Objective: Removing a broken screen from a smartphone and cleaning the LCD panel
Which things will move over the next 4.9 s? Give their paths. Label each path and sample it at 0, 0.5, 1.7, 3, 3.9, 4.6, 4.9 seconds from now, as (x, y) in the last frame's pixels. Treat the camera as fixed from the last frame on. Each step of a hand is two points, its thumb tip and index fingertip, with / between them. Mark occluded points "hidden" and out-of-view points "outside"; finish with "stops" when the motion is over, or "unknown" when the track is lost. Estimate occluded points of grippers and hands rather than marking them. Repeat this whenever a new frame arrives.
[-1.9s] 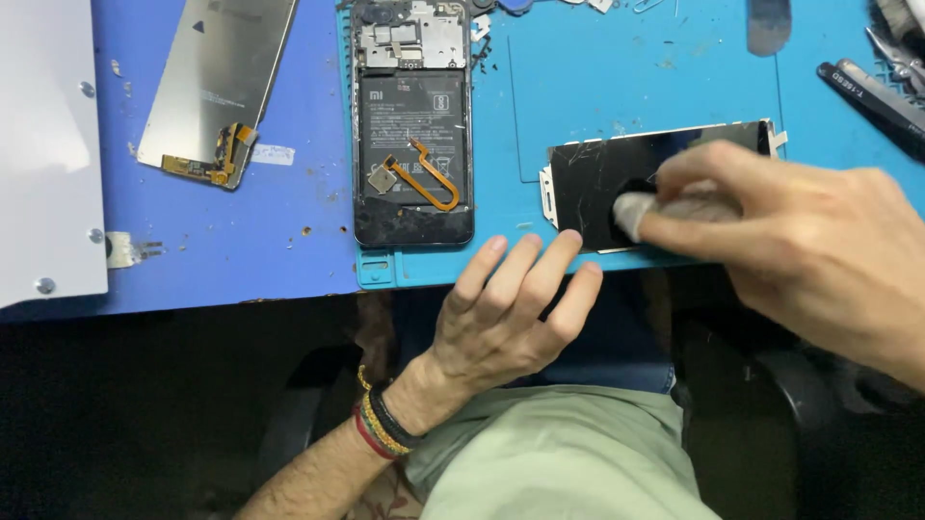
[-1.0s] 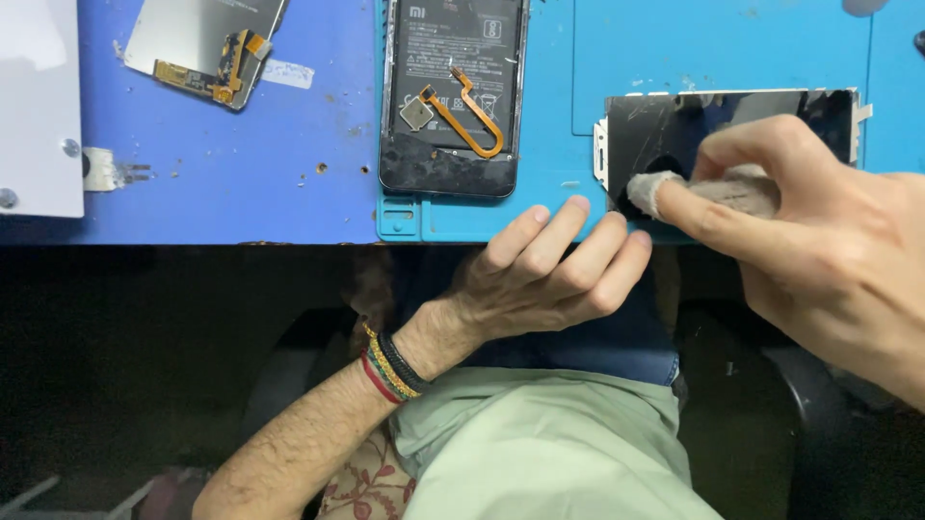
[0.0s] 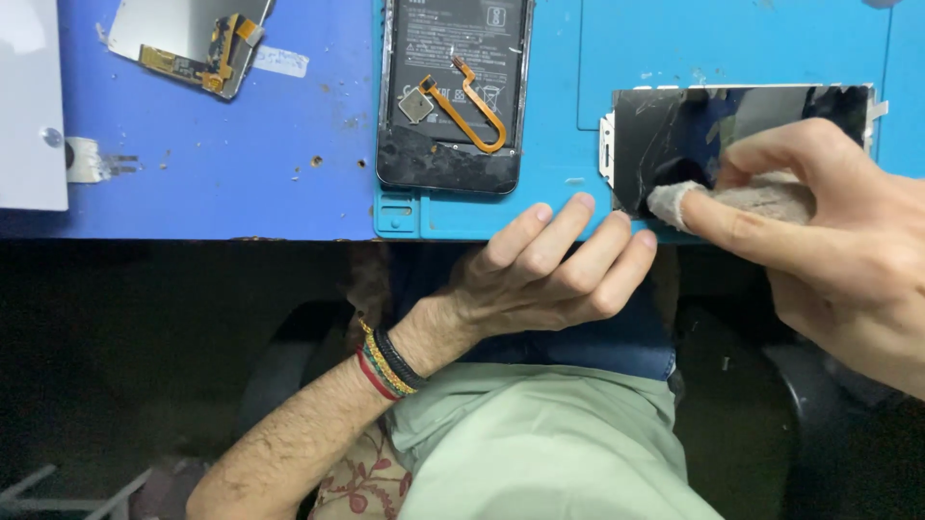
grey-white cleaning cloth: (726, 202) (710, 182) (773, 212) (740, 198) (736, 164) (743, 192) (728, 180)
left hand: (634, 242)/(647, 238) (635, 243)/(649, 239) (623, 256)/(633, 258) (625, 254)/(637, 256) (665, 241)/(676, 214) (658, 241)/(672, 222) (654, 234)/(666, 224)
right hand: (777, 211)/(681, 189) (752, 201)/(669, 185) (812, 238)/(709, 202) (822, 216)/(710, 190) (755, 180)/(685, 162) (767, 182)/(698, 166) (762, 181)/(696, 157)

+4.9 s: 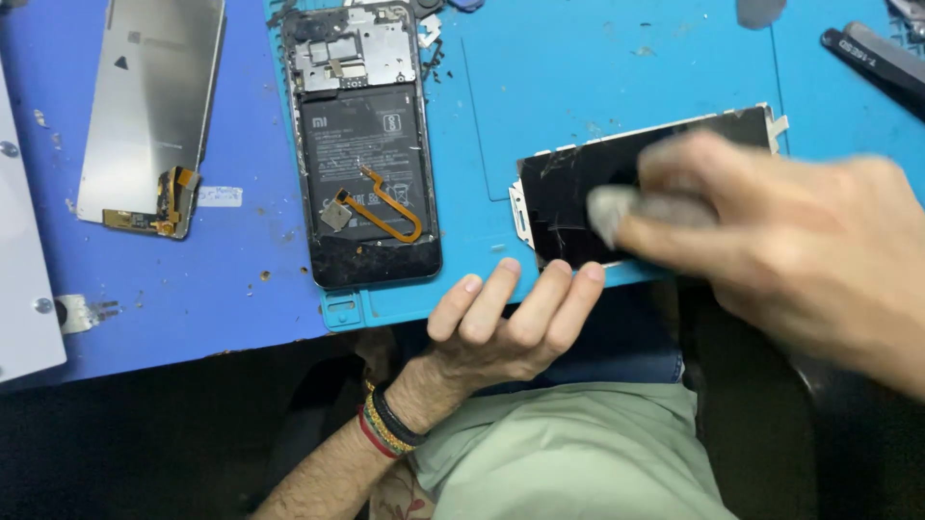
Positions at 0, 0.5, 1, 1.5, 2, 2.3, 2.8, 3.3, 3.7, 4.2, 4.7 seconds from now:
grey-white cleaning cloth: (647, 212) (646, 236) (611, 214) (667, 140) (714, 192) (764, 210) (712, 235) (689, 236) (715, 233) (707, 216) (710, 206)
right hand: (679, 208)/(613, 196) (662, 266)/(608, 236) (655, 241)/(601, 213) (690, 216)/(623, 173) (723, 212)/(660, 201) (804, 220)/(700, 210) (785, 243)/(678, 235) (782, 237)/(663, 228) (770, 250)/(662, 235) (749, 224)/(669, 222) (727, 214)/(660, 202)

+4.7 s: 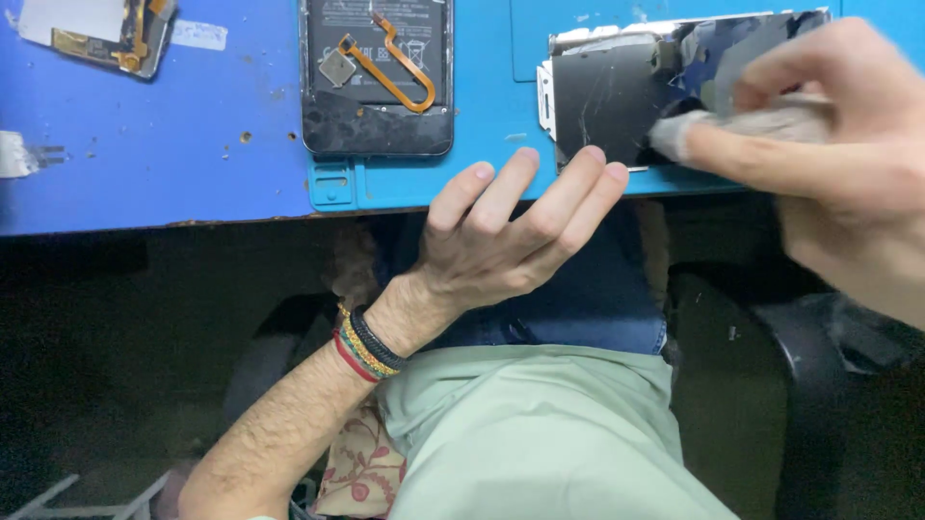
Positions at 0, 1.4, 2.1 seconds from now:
grey-white cleaning cloth: (737, 129) (657, 123) (672, 92)
right hand: (752, 141)/(685, 120) (704, 97)/(625, 96) (748, 91)/(644, 85)

